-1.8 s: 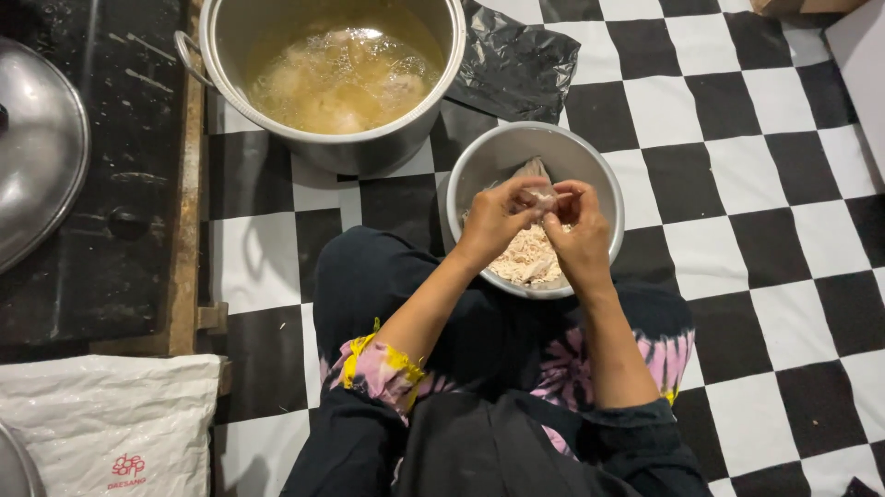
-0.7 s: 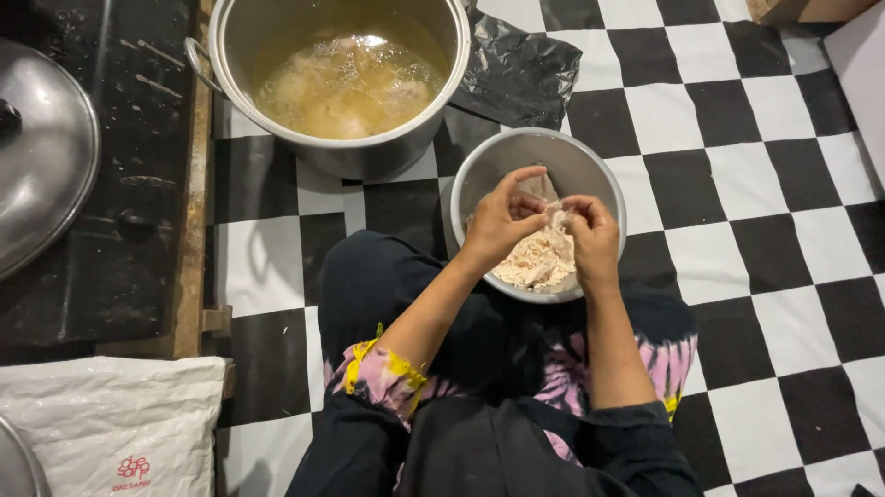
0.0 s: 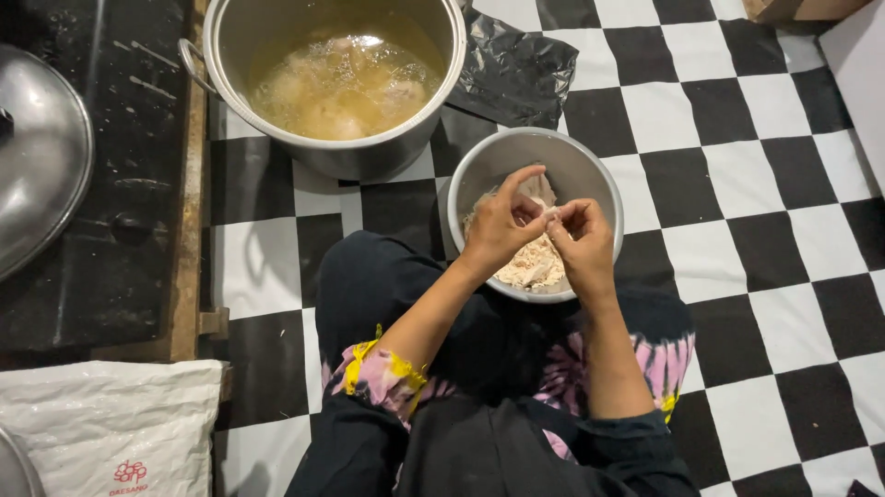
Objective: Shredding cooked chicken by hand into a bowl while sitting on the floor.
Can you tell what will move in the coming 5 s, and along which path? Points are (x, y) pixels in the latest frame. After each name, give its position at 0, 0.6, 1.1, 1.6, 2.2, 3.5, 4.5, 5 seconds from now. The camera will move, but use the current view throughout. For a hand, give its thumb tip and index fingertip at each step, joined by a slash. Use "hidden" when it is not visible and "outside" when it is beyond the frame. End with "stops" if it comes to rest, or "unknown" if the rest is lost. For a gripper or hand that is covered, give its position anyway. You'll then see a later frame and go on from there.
left hand: (544, 222)/(541, 168) (550, 224)/(541, 164) (549, 223)/(539, 162) (547, 222)/(535, 161) (541, 223)/(532, 160) (545, 243)/(547, 198) (549, 232)/(538, 164) (545, 227)/(531, 157)
right hand: (547, 226)/(558, 217) (569, 226)/(568, 210) (564, 225)/(562, 216) (556, 226)/(565, 214) (551, 230)/(559, 211) (556, 240)/(556, 224) (551, 234)/(572, 205) (551, 233)/(569, 199)

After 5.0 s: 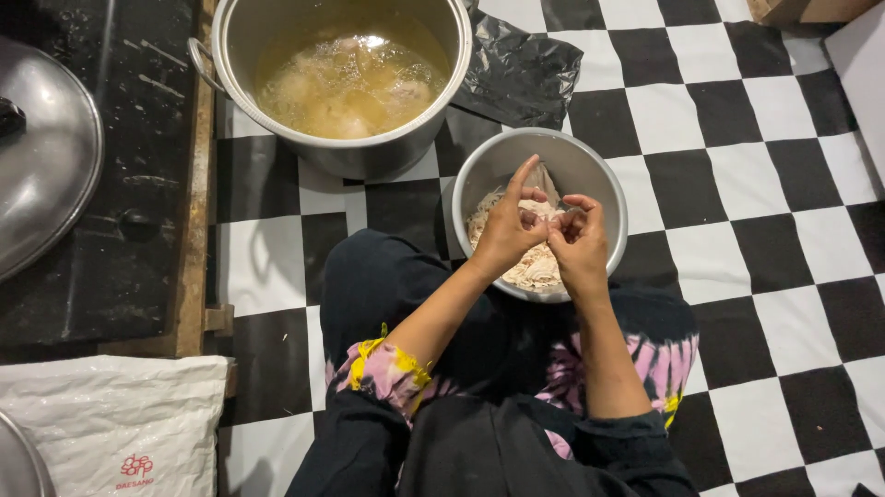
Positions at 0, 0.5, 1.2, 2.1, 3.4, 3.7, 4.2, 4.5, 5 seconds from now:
left hand: (545, 227)/(531, 157) (552, 226)/(526, 153) (543, 226)/(520, 151) (533, 216)/(537, 163) (547, 236)/(544, 194) (531, 223)/(539, 192) (549, 232)/(563, 197) (550, 215)/(554, 189) (556, 229)/(553, 184)
right hand: (551, 233)/(569, 199) (555, 233)/(563, 216) (566, 229)/(563, 220) (553, 229)/(553, 224) (565, 236)/(570, 223) (586, 232)/(594, 217) (567, 224)/(566, 219) (569, 218)/(573, 212) (560, 222)/(568, 206)

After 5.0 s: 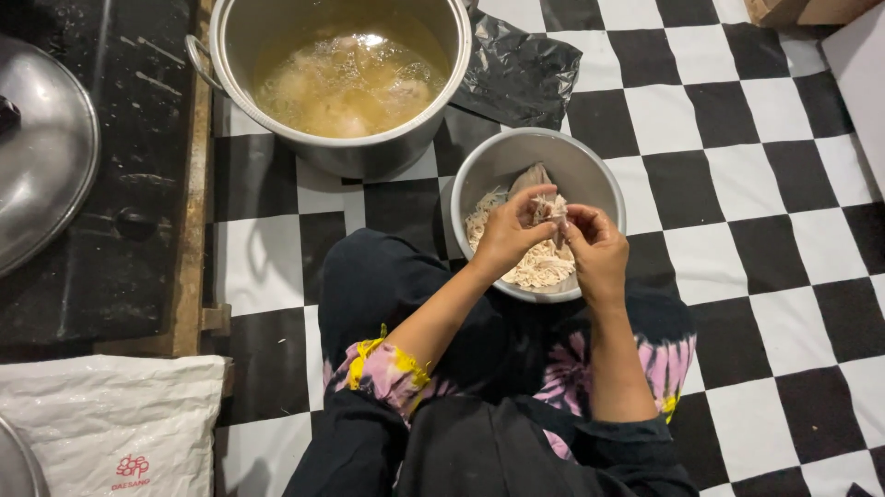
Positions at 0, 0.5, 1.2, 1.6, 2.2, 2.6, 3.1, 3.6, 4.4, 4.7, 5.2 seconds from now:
piece of cooked chicken: (550, 213) (552, 217) (519, 194) (527, 198) (545, 208) (538, 204) (540, 205) stops
left hand: (555, 231)/(553, 187) (552, 233)/(559, 197) (537, 214)/(526, 175) (526, 210)/(518, 161) (547, 221)/(533, 168) (542, 218)/(526, 164) (540, 218)/(530, 165) (548, 224)/(537, 170) (548, 230)/(537, 171) (538, 219)/(529, 164) (546, 225)/(543, 180)
right hand: (560, 225)/(567, 208) (572, 215)/(575, 207) (473, 78)/(458, 71) (546, 203)/(557, 183) (559, 221)/(568, 201) (578, 225)/(569, 216) (567, 227)/(567, 208) (566, 226)/(574, 208) (553, 231)/(572, 211) (575, 225)/(593, 207) (564, 225)/(565, 224)

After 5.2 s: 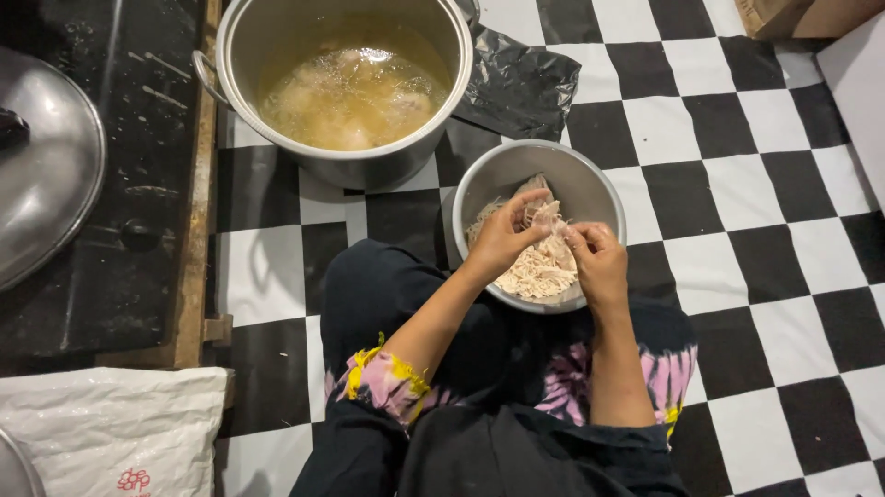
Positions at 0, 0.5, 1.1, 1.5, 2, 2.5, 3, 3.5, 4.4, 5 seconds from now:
piece of cooked chicken: (548, 217) (548, 225) (550, 223) (550, 226) (553, 220) (549, 218) (548, 225) (549, 225) (531, 227) (540, 227)
left hand: (547, 234)/(544, 189) (544, 239)/(541, 187) (547, 235)/(546, 188) (546, 237)/(545, 190) (547, 230)/(541, 187) (546, 231)/(534, 178) (550, 235)/(542, 185) (546, 238)/(543, 186) (534, 241)/(531, 191) (542, 236)/(526, 179)
right hand: (565, 233)/(567, 233) (560, 236)/(569, 220) (565, 240)/(572, 221) (551, 240)/(571, 221) (557, 235)/(569, 230) (560, 239)/(559, 230) (566, 242)/(559, 234) (552, 238)/(562, 220) (537, 242)/(544, 234) (543, 241)/(560, 226)

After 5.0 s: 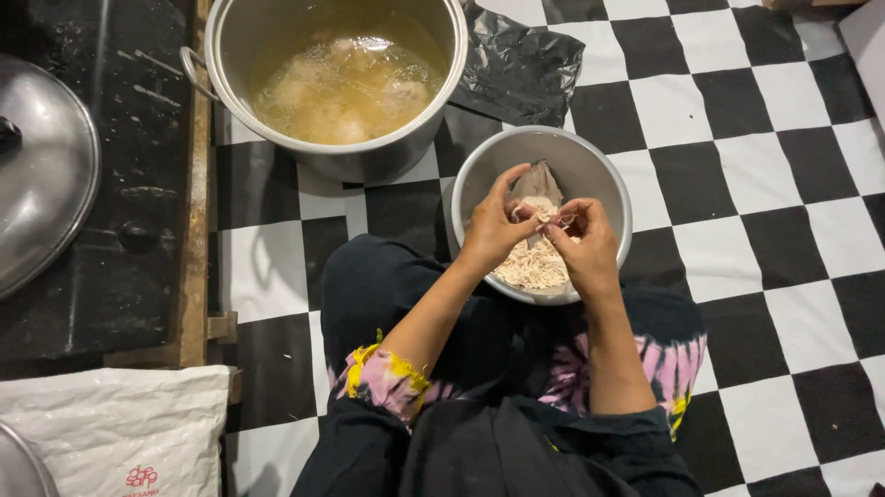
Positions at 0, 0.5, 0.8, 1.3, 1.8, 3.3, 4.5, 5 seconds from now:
right hand: (546, 231)/(563, 215) (564, 231)/(578, 205) (555, 236)/(570, 207) stops

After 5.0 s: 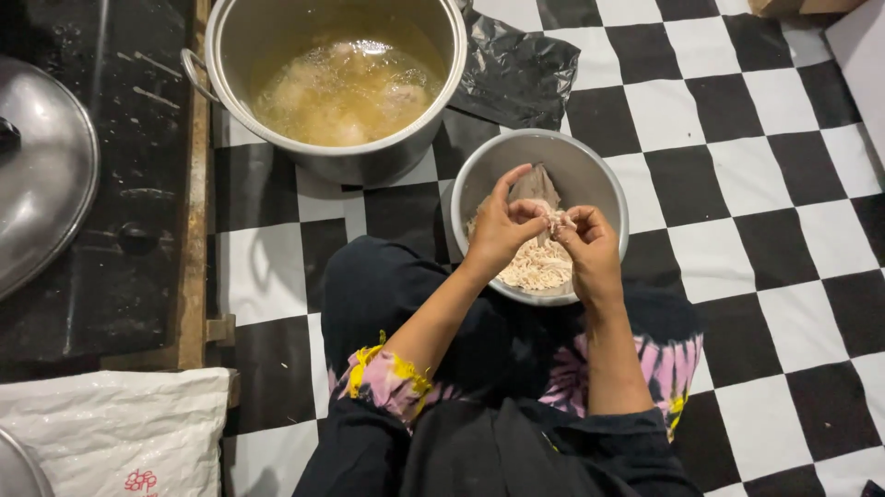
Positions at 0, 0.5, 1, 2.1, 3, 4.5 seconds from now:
left hand: (543, 224)/(525, 164) (550, 221)/(531, 164) (553, 232)/(539, 177) (522, 208)/(518, 168) (495, 212)/(497, 203) (497, 228)/(496, 226)
right hand: (555, 231)/(564, 215) (566, 230)/(575, 210) (558, 233)/(566, 214) (525, 252)/(521, 246) (537, 203)/(540, 199) (513, 236)/(517, 235)

